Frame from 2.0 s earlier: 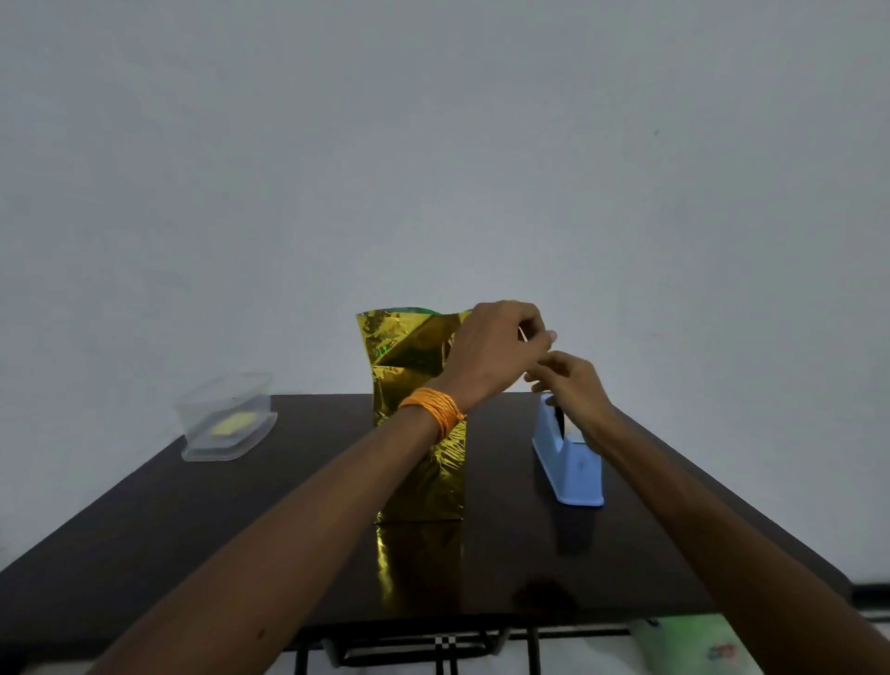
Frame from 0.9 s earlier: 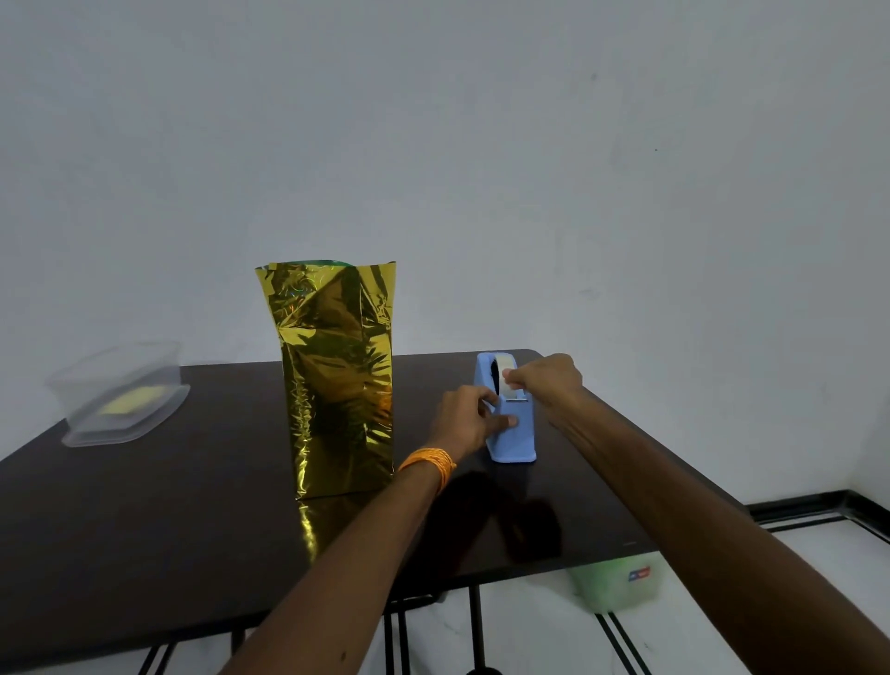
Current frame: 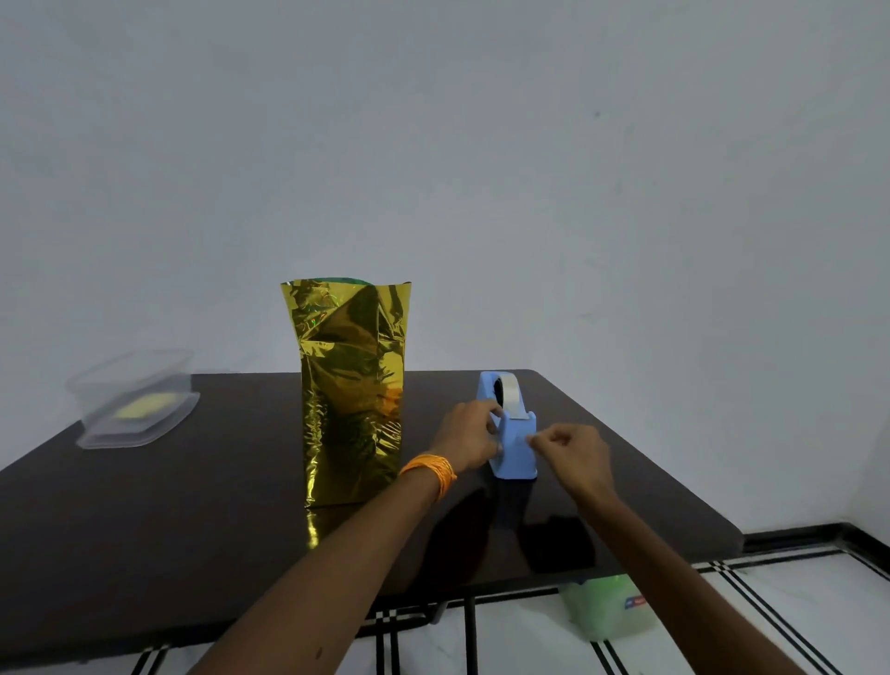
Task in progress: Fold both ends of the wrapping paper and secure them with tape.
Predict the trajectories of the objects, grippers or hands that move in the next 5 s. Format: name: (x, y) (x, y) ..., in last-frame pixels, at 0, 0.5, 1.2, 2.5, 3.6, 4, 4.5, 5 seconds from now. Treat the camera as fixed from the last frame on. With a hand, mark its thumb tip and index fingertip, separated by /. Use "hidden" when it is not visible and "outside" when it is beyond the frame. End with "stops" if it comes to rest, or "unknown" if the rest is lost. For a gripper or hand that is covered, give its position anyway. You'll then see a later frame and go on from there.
piece of clear tape: (528, 440) (449, 311) (413, 290) (404, 298) (381, 289) (373, 279) (377, 284) (379, 288)
left hand: (497, 445)/(498, 414) (408, 239)/(419, 231) (346, 309)/(367, 278) (392, 279)/(341, 312) (340, 263)/(344, 283) (362, 324)/(362, 322) (350, 329)/(360, 320) (357, 336)/(351, 318)
right hand: (529, 437)/(535, 457) (447, 322)/(451, 299) (408, 304)/(415, 276) (401, 313)/(405, 282) (377, 327)/(378, 275) (371, 332)/(370, 271) (366, 332)/(375, 276) (366, 335)/(377, 279)

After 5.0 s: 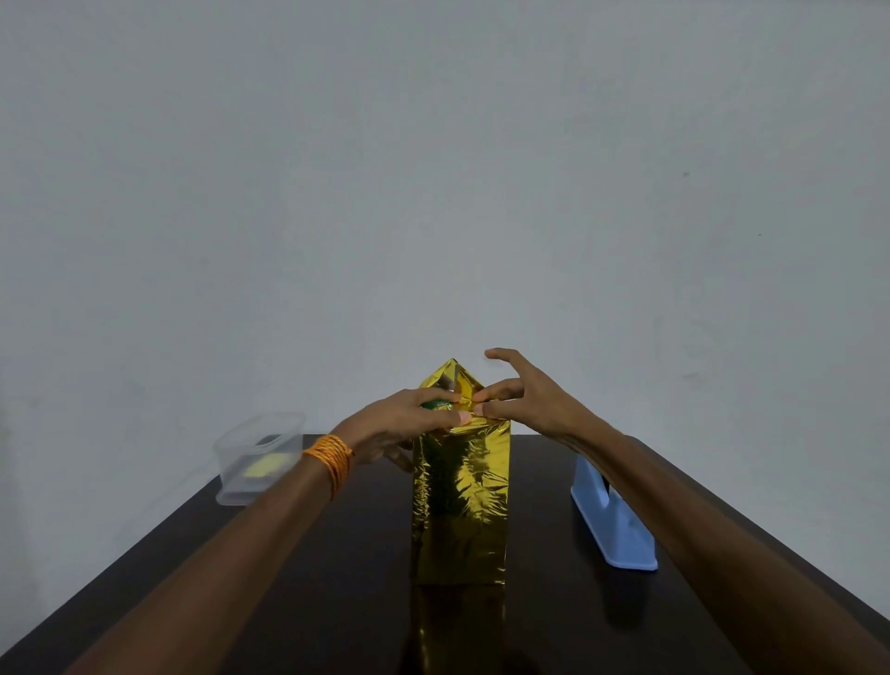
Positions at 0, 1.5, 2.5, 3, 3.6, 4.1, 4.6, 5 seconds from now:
piece of clear tape: (485, 365) (464, 378) (443, 376) (457, 389) hidden hidden hidden hidden
left hand: (470, 414)/(460, 394) (467, 415)/(458, 398) (467, 416)/(449, 394) (468, 415)/(456, 395) (471, 403)/(459, 387) (454, 402)/(434, 352) (432, 412)/(426, 361) (454, 387)/(426, 348)
right hand: (475, 411)/(482, 356) (471, 382)/(460, 363) (451, 409)/(428, 349) (447, 397)/(467, 361) (458, 407)/(468, 395) (473, 402)/(475, 402) stops

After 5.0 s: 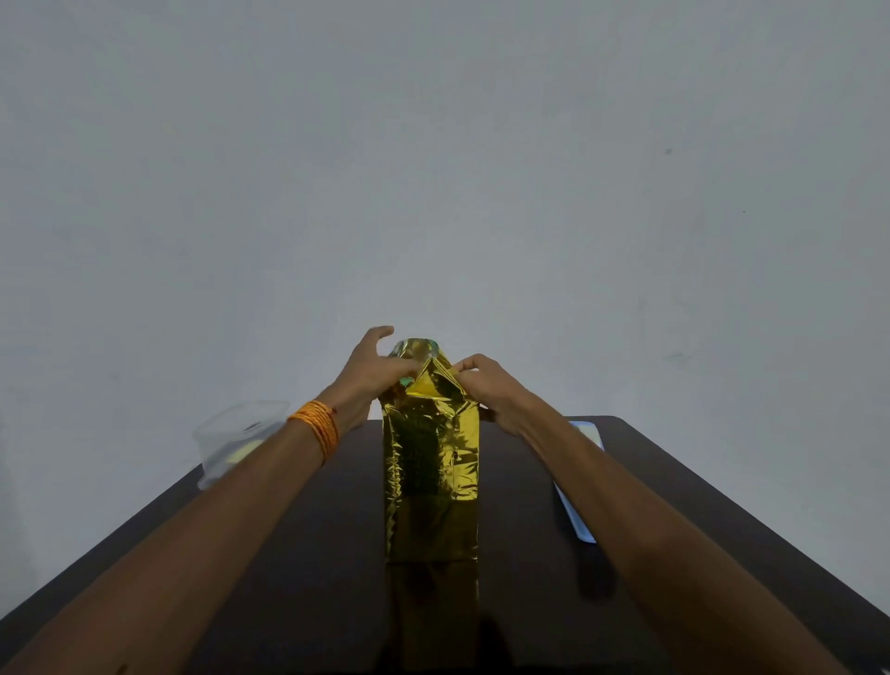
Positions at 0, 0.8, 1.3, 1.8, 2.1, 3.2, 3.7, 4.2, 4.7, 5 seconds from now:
piece of clear tape: hidden hidden hidden hidden (601, 489) (462, 345) (466, 350) (461, 353) stops
left hand: (423, 368)/(396, 331) (590, 489)/(578, 474) (606, 506)/(580, 490) (609, 505)/(579, 477) (605, 510)/(581, 481) (377, 340)/(425, 324) (399, 379)/(403, 363) (392, 347)/(406, 332) (366, 304)/(380, 302) (383, 385)/(393, 385)
right hand: (441, 378)/(448, 380) (608, 453)/(625, 470) (587, 460)/(598, 469) (599, 459)/(610, 466) (605, 494)/(616, 507) (467, 372)/(458, 336) (469, 366)/(462, 335) (471, 364)/(459, 339) stops

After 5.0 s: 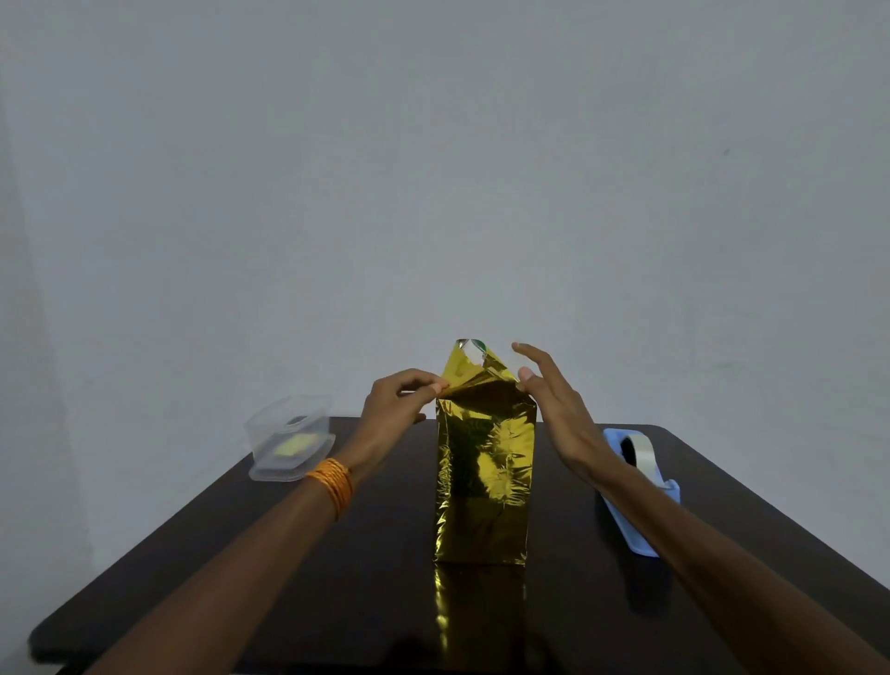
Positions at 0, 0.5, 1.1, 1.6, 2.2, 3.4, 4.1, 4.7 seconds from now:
piece of clear tape: (516, 358) (518, 355) (517, 357) (519, 354) (499, 343) (493, 374) hidden hidden
left hand: (437, 385)/(447, 385) (465, 383)/(478, 385) (481, 387)/(484, 385) (495, 395)/(487, 384) (494, 395)/(484, 385) (488, 396)/(482, 384) (483, 368)/(459, 343) (470, 390)/(468, 351)
right hand: (524, 365)/(511, 345) (529, 368)/(516, 346) (526, 364)/(513, 344) (519, 366)/(515, 340) (496, 369)/(486, 329) (482, 380)/(502, 353) (496, 382)/(498, 382) (496, 381)/(502, 381)

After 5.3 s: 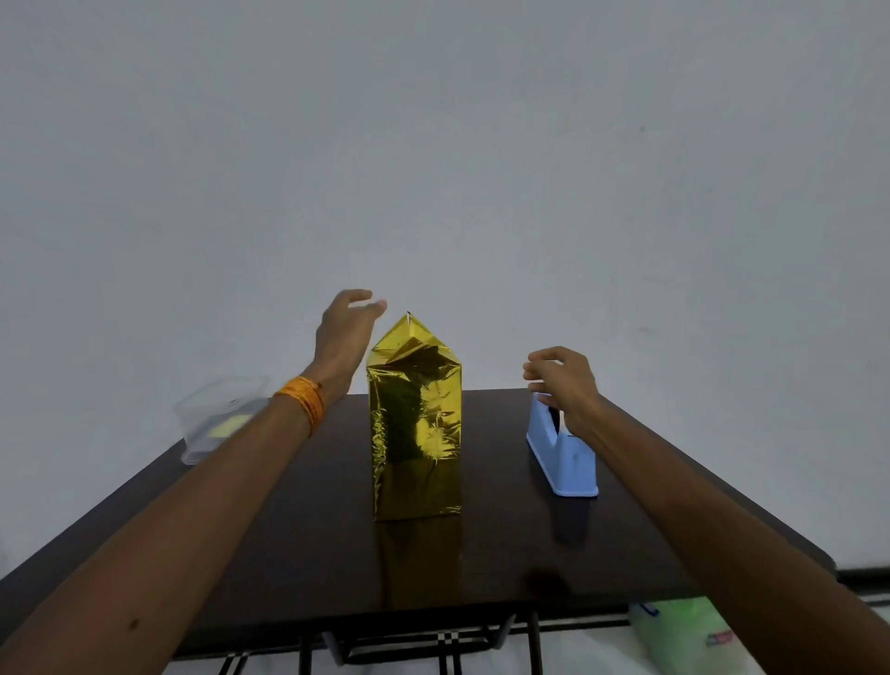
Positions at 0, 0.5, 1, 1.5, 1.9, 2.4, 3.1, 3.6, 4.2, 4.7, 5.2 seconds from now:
piece of clear tape: hidden hidden hidden hidden (578, 448) (592, 461) (426, 314) (438, 319) (440, 321) (451, 309) (447, 293)
left hand: (381, 302)/(375, 296) (538, 351)/(551, 346) (580, 461)/(559, 452) (583, 461)/(558, 441) (581, 461)/(559, 443) (554, 470)/(549, 425) (397, 270)/(409, 277) (412, 361)/(405, 343) (412, 317)/(409, 306) (425, 315)/(421, 326) (422, 315)/(420, 324)
right hand: (531, 365)/(529, 361) (591, 407)/(603, 432) (566, 427)/(573, 436) (569, 417)/(576, 423) (579, 448)/(584, 459) (592, 462)/(594, 471) (415, 374)/(427, 306) (425, 350)/(438, 308) (426, 350)/(440, 309) (432, 342)/(452, 295) (428, 334)/(448, 283)

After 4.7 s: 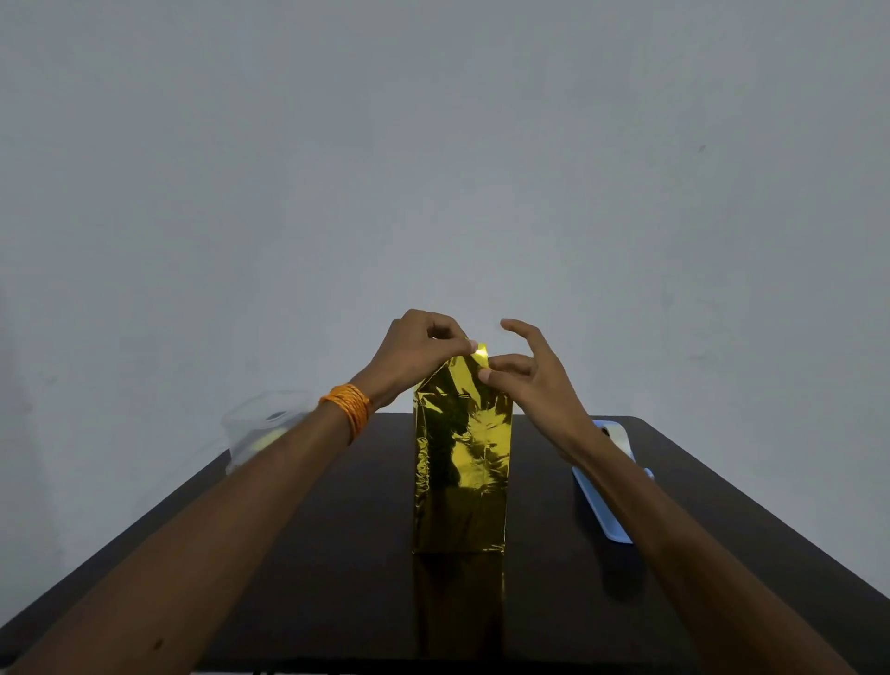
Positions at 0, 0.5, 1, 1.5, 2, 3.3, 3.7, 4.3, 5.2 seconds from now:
piece of clear tape: (502, 335) (499, 319) (498, 316) (516, 351) (518, 350) (504, 356) (504, 357) (477, 336) (451, 359)
left hand: (475, 341)/(470, 352) (472, 340)/(469, 349) (470, 345)/(468, 346) (473, 342)/(469, 347) (474, 371)/(464, 365) (443, 372)/(460, 373) stops
right hand: (481, 370)/(502, 321) (477, 360)/(500, 308) (472, 356)/(496, 306) (507, 372)/(514, 339) (501, 378)/(516, 337) (477, 385)/(499, 347) (488, 368)/(503, 350) (480, 362)/(467, 313) (467, 380)/(432, 339)

